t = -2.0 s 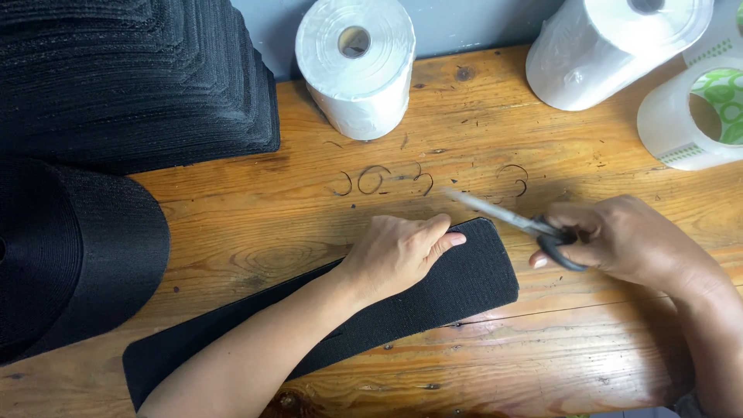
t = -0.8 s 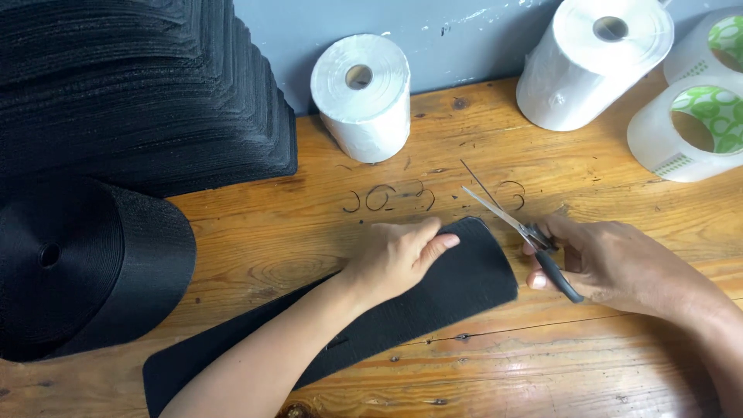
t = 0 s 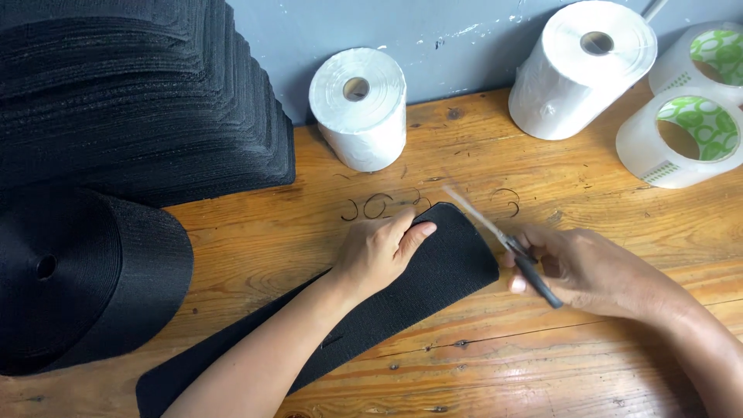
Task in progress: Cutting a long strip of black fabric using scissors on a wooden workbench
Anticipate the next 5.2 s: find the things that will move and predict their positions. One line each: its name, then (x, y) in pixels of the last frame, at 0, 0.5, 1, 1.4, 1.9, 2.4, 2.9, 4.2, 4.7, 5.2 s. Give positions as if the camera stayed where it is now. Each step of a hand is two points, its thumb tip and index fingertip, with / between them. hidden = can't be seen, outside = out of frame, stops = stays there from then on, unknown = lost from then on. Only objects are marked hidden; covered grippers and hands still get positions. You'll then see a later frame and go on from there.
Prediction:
left hand: (429, 228)/(405, 237) (438, 229)/(410, 236) (432, 229)/(405, 238) (429, 235)/(401, 246) (431, 237)/(404, 245) (430, 238)/(402, 247) (431, 239)/(407, 245) (435, 243)/(408, 247) stops
right hand: (513, 286)/(517, 276) (513, 270)/(506, 263) (518, 285)/(519, 265) (507, 299)/(522, 268) (507, 296)/(521, 266) (507, 293)/(528, 276) (508, 303)/(537, 282) stops

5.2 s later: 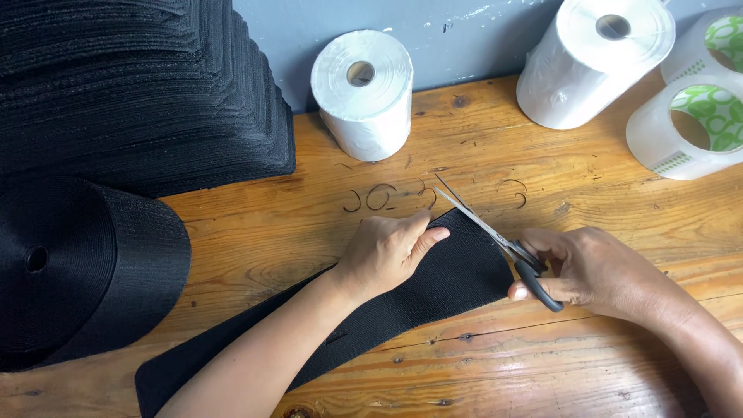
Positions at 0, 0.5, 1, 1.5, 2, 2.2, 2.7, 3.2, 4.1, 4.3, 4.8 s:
right hand: (510, 292)/(543, 279) (507, 290)/(532, 279) (504, 292)/(531, 279) (501, 291)/(524, 277) (500, 294)/(528, 274) (515, 283)/(521, 283) (524, 284)/(516, 277) (509, 286)/(537, 280) (499, 287)/(535, 277) (498, 287)/(533, 275) (500, 295)/(541, 275)

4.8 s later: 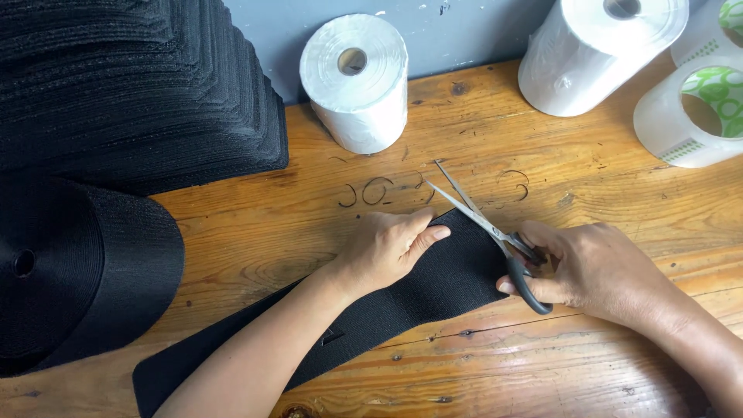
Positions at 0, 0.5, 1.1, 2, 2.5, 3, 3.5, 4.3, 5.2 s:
scissors with dark handles: (499, 236) (498, 238) (500, 237) (521, 195) (514, 222) (512, 225) (536, 208) (522, 221) (535, 195)
left hand: (443, 233)/(423, 233) (441, 236)/(425, 233) (445, 237)/(422, 236) (443, 230)/(418, 235) (445, 232)/(421, 233) (444, 232)/(422, 234) (442, 227)/(415, 236) (442, 222)/(417, 232) (419, 195)/(391, 216)
right hand: (502, 290)/(545, 268) (502, 293)/(542, 268) (502, 291)/(544, 268) (521, 240)/(531, 232) (525, 265)/(543, 251) (528, 266)/(546, 253) (521, 252)/(514, 234) (500, 259)/(505, 241) (530, 225)/(536, 220)

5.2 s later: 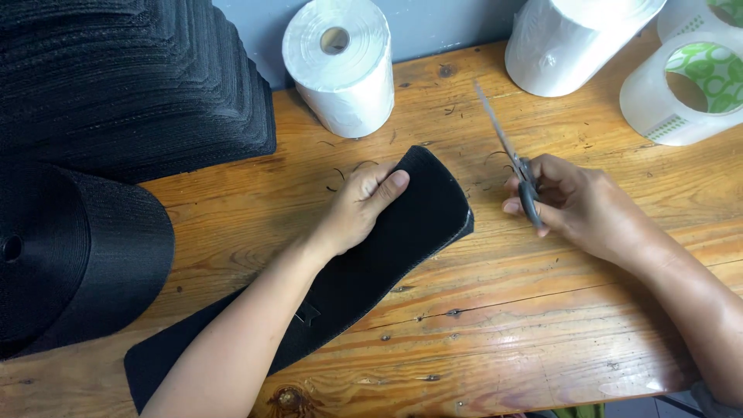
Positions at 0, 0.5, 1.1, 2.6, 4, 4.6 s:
scissors with dark handles: (520, 172) (517, 154) (543, 147) (530, 154) stops
black fabric strip with cut-out logo: (325, 293) (323, 294) (323, 296) (412, 212) (314, 249) (284, 277)
plain black fabric strip: hidden hidden hidden hidden (441, 255) (458, 284)
left hand: (405, 175)/(379, 197) (396, 169)/(380, 194) (414, 186)/(388, 206) (407, 235)/(390, 183) (278, 262)/(268, 230) (247, 290)/(247, 249)
right hand: (518, 206)/(524, 200) (547, 186)/(555, 152) (571, 174)/(600, 145) (573, 148)/(555, 123) (575, 158)/(561, 158) (583, 158)/(587, 155)

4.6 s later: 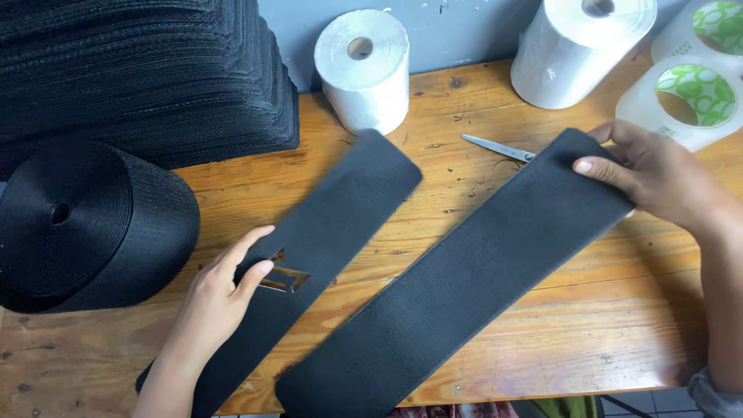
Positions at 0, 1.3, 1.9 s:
black fabric strip with cut-out logo: (300, 258) (260, 248) (260, 248)
plain black fabric strip: (462, 279) (417, 276) (428, 285)
left hand: (266, 267)/(269, 230) (436, 218)/(430, 205) (422, 213)/(429, 182)
right hand: (581, 163)/(585, 160) (482, 183)/(478, 170) (459, 222)/(477, 218)

